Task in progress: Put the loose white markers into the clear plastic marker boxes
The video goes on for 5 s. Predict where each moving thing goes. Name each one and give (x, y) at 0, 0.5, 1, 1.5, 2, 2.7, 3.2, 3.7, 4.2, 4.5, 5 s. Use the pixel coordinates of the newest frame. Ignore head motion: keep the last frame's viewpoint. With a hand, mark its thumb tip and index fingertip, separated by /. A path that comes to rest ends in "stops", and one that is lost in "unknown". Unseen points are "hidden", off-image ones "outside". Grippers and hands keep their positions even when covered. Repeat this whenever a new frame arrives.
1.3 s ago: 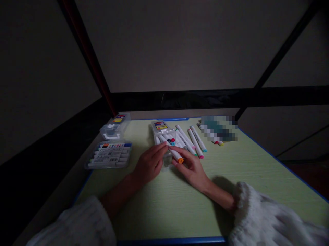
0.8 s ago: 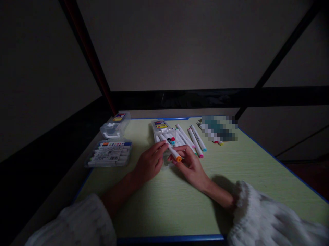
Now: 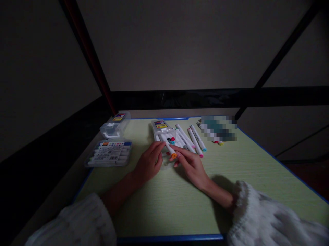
white marker with orange cap: (169, 146) (168, 145) (167, 143) (166, 143) (166, 142) (166, 142) (165, 141) stops
left hand: (160, 154)/(168, 143) (160, 154)/(167, 142) (160, 153)/(167, 142) (161, 154)/(166, 142) (162, 154)/(167, 141) (162, 154)/(163, 139) (162, 155)/(165, 139) (164, 155)/(165, 140) (164, 157)/(169, 145) stops

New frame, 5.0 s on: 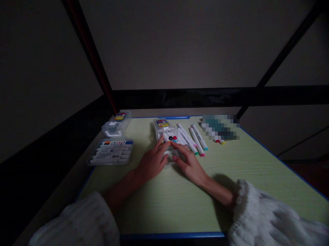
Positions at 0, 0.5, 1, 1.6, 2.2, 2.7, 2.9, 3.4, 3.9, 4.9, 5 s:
left hand: (166, 155)/(171, 144) (166, 155)/(170, 145) (165, 154)/(166, 139) (165, 154)/(167, 138) (165, 154)/(167, 138) (164, 154)/(168, 139) (165, 154)/(169, 139) (165, 154)/(169, 139) (165, 154)/(169, 139) (163, 152)/(165, 152) (162, 151)/(165, 153)

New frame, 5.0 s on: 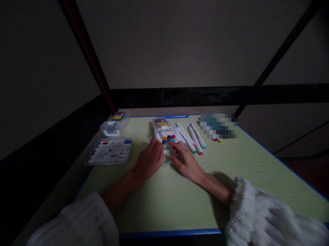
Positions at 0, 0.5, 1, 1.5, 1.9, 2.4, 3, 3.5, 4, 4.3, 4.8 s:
left hand: (161, 150)/(163, 152) (159, 148)/(160, 150) (158, 148)/(159, 152) (159, 150)/(158, 155) (160, 150)/(154, 160) (159, 151)/(154, 161) (159, 151)/(153, 160) (159, 153)/(154, 161) stops
right hand: (172, 156)/(166, 144) (172, 156)/(167, 152) (169, 162)/(171, 165) (175, 165)/(186, 172) (179, 161)/(192, 169) (182, 156)/(192, 165) (195, 142)/(199, 150) (200, 141)/(205, 148) (195, 141)/(197, 143) (194, 142)/(195, 143) (192, 143)/(194, 143)

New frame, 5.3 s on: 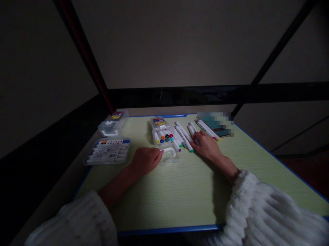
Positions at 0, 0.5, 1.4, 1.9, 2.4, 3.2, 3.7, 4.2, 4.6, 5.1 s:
white marker with light pink cap: (184, 133) (185, 133) (186, 133) (186, 133) (187, 132) (187, 131) (188, 127) (186, 123) (185, 121) (183, 121)
right hand: (191, 141)/(194, 140) (191, 142)/(195, 142) (193, 143)/(196, 142) (194, 142)/(196, 143) (194, 140)/(196, 142) (192, 137)/(196, 145) (193, 135)/(197, 143) stops

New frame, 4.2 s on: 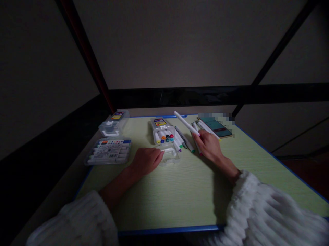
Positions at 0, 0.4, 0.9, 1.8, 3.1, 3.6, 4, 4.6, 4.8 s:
white marker with light pink cap: (187, 124) (186, 122) (184, 122) (180, 124) (172, 135) (171, 137) (172, 138) (174, 137) (176, 138)
left hand: (163, 152)/(156, 160) (163, 152)/(156, 159) (163, 152)/(156, 160) (163, 152)/(156, 159) (158, 149)/(158, 130) (156, 147)/(157, 130) (156, 147)/(156, 132) stops
right hand: (194, 133)/(196, 141) (194, 133)/(196, 139) (194, 134)/(196, 140) (193, 136)/(191, 137) (188, 144)/(191, 148) (188, 146)/(191, 149) (188, 146)/(191, 149) (192, 143)/(191, 144) (193, 144)/(191, 144)

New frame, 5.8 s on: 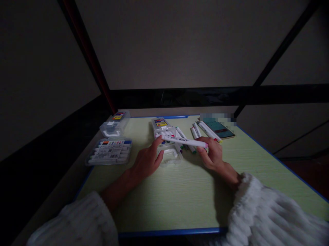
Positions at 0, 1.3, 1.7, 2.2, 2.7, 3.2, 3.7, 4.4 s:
white marker with light pink cap: (182, 141) (182, 142) (181, 144) (179, 145) (177, 146) (174, 149) stops
left hand: (162, 152)/(163, 137) (162, 153)/(170, 139) (161, 152)/(169, 140) (161, 151)/(168, 138) stops
right hand: (198, 148)/(195, 146) (192, 150)/(190, 147) (189, 152)/(186, 148) (185, 155)/(181, 149) (182, 155)/(177, 147) (179, 157)/(174, 150) (177, 159)/(174, 152) (176, 159)/(173, 152)

